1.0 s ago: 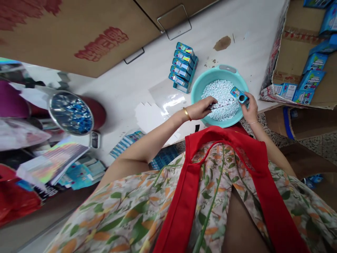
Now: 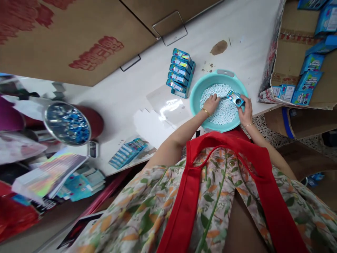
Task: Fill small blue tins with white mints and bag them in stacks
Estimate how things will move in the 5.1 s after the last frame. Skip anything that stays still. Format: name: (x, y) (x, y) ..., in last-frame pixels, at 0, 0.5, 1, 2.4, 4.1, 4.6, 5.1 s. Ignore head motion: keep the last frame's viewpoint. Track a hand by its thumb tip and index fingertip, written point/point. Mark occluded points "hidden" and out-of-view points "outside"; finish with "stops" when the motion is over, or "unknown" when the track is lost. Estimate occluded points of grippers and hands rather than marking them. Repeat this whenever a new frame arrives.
small blue tin: (235, 99) (231, 100) (235, 100) (234, 98) (142, 115) (146, 113) (159, 102)
narrow metal scoop: (223, 98) (220, 105) (216, 113) (221, 104) hidden (216, 108) (216, 108)
white digital scale: (93, 149) (93, 149) (93, 149) (93, 149) (26, 159) (15, 177) (93, 94)
left hand: (215, 103)/(219, 101) (216, 123)/(221, 121) (209, 116)/(212, 113) (219, 115)/(221, 105) (64, 153)/(72, 155) (57, 180)/(53, 185) (115, 108)/(116, 114)
right hand: (238, 106)/(239, 97) (233, 104)/(234, 99) (236, 107)/(236, 98) (232, 105)/(237, 97) (146, 122)/(145, 115) (143, 120)/(154, 111) (159, 108)/(166, 100)

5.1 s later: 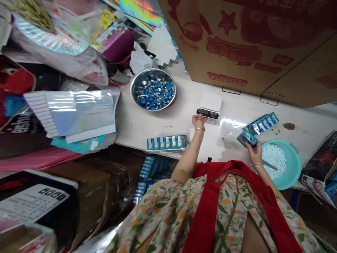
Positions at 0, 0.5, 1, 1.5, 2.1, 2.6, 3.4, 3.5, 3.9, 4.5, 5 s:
small blue tin: (247, 138) (240, 133) (236, 129) (226, 133) (209, 104) (217, 97) stops
white digital scale: (210, 103) (218, 103) stops
left hand: (200, 112)/(197, 116) (217, 121)/(215, 122) (218, 123)/(221, 122) (224, 136)/(224, 129) (206, 111)/(204, 105) (216, 102)/(214, 97) (215, 100)/(212, 93) (208, 96)/(205, 93) (204, 122)/(202, 124) (211, 133)/(210, 134) (213, 137)/(214, 137)
right hand: (246, 143)/(249, 140) (239, 138)/(243, 135) (235, 135)/(238, 131) (227, 138)/(225, 132) (223, 142)/(226, 132) (223, 143)/(226, 132) (223, 142)/(226, 132) (224, 142)/(228, 132) (272, 149)/(279, 147) (266, 150)/(265, 149) (271, 145)/(271, 148)

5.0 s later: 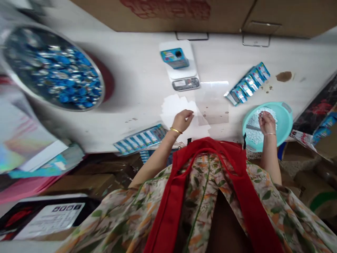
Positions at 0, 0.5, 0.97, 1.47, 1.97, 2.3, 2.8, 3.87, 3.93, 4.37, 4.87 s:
left hand: (193, 116)/(194, 115) (185, 114)/(187, 113) (187, 114)/(189, 113) (191, 117)/(193, 116) (192, 118)/(193, 117) (193, 121)/(194, 120) (194, 118)/(196, 117) (189, 115)/(191, 113) (189, 115)/(192, 113) (191, 115)/(193, 113) (192, 117)/(194, 115)
right hand: (262, 110)/(263, 113) (181, 51)/(183, 53) (186, 55)/(180, 50) (199, 67)/(202, 69) unknown

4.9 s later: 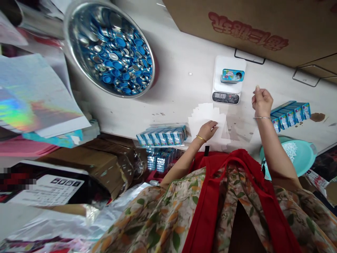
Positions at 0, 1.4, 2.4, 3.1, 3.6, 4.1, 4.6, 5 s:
small blue tin: (232, 76) (232, 76) (239, 79) (192, 103) (195, 98) (194, 97) (189, 95) (189, 95)
left hand: (216, 127)/(217, 126) (218, 132)/(219, 130) (237, 84)/(239, 76) (152, 59)/(152, 55) (185, 93)/(186, 92) (194, 98)/(190, 88) (170, 81)/(164, 70) (6, 113)/outside

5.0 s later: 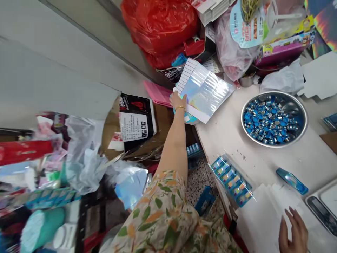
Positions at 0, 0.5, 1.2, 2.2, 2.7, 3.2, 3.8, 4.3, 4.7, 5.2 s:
holographic sticker sheet: (203, 88) (202, 81) (238, 170) (272, 193) (288, 208) (207, 102) (208, 111) stops
holographic seal sticker strip: hidden hidden hidden hidden hidden (322, 204) (301, 200) (290, 182) (288, 181) (280, 176)
left hand: (186, 95)/(178, 91) (184, 85)/(184, 85) (226, 138)/(228, 130) (266, 174)/(267, 174) (255, 148)/(255, 114) (236, 117)/(227, 107) (301, 197)/(282, 187) (282, 176)/(280, 175) (284, 177)/(276, 171) (282, 179)/(276, 159)
right hand: (279, 221)/(289, 210) (264, 198)/(261, 185) (244, 136)/(261, 148) (291, 140)/(303, 154) (288, 147)/(291, 149) (331, 200)/(314, 191) (317, 206)/(296, 202) (302, 186)/(296, 193) (299, 186)/(289, 187) (275, 193)/(277, 184)

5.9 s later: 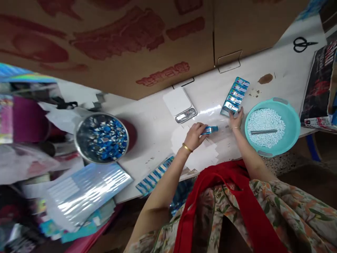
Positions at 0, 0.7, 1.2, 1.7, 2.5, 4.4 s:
small blue tin: (210, 130) (229, 112) (228, 111) (228, 106) (228, 106) (229, 120)
holographic seal sticker strip: (210, 129) hidden hidden (229, 106) (229, 106) (229, 120)
display tray of blue tins: (235, 97) (233, 96) (234, 93) (236, 90) (236, 90) (234, 98)
clear plastic bag: (213, 121) (213, 121) (213, 121) (213, 121) (213, 121) (220, 124)
left hand: (207, 133)/(208, 127) (225, 115)/(226, 111) (231, 114)/(233, 105) (203, 139)/(200, 138) (212, 124)/(212, 127) (225, 103)/(223, 97)
right hand: (231, 111)/(237, 108) (231, 118)/(232, 110) (231, 117)/(232, 111) (245, 135)/(242, 137) (230, 147)/(230, 148) (239, 110)/(236, 103)

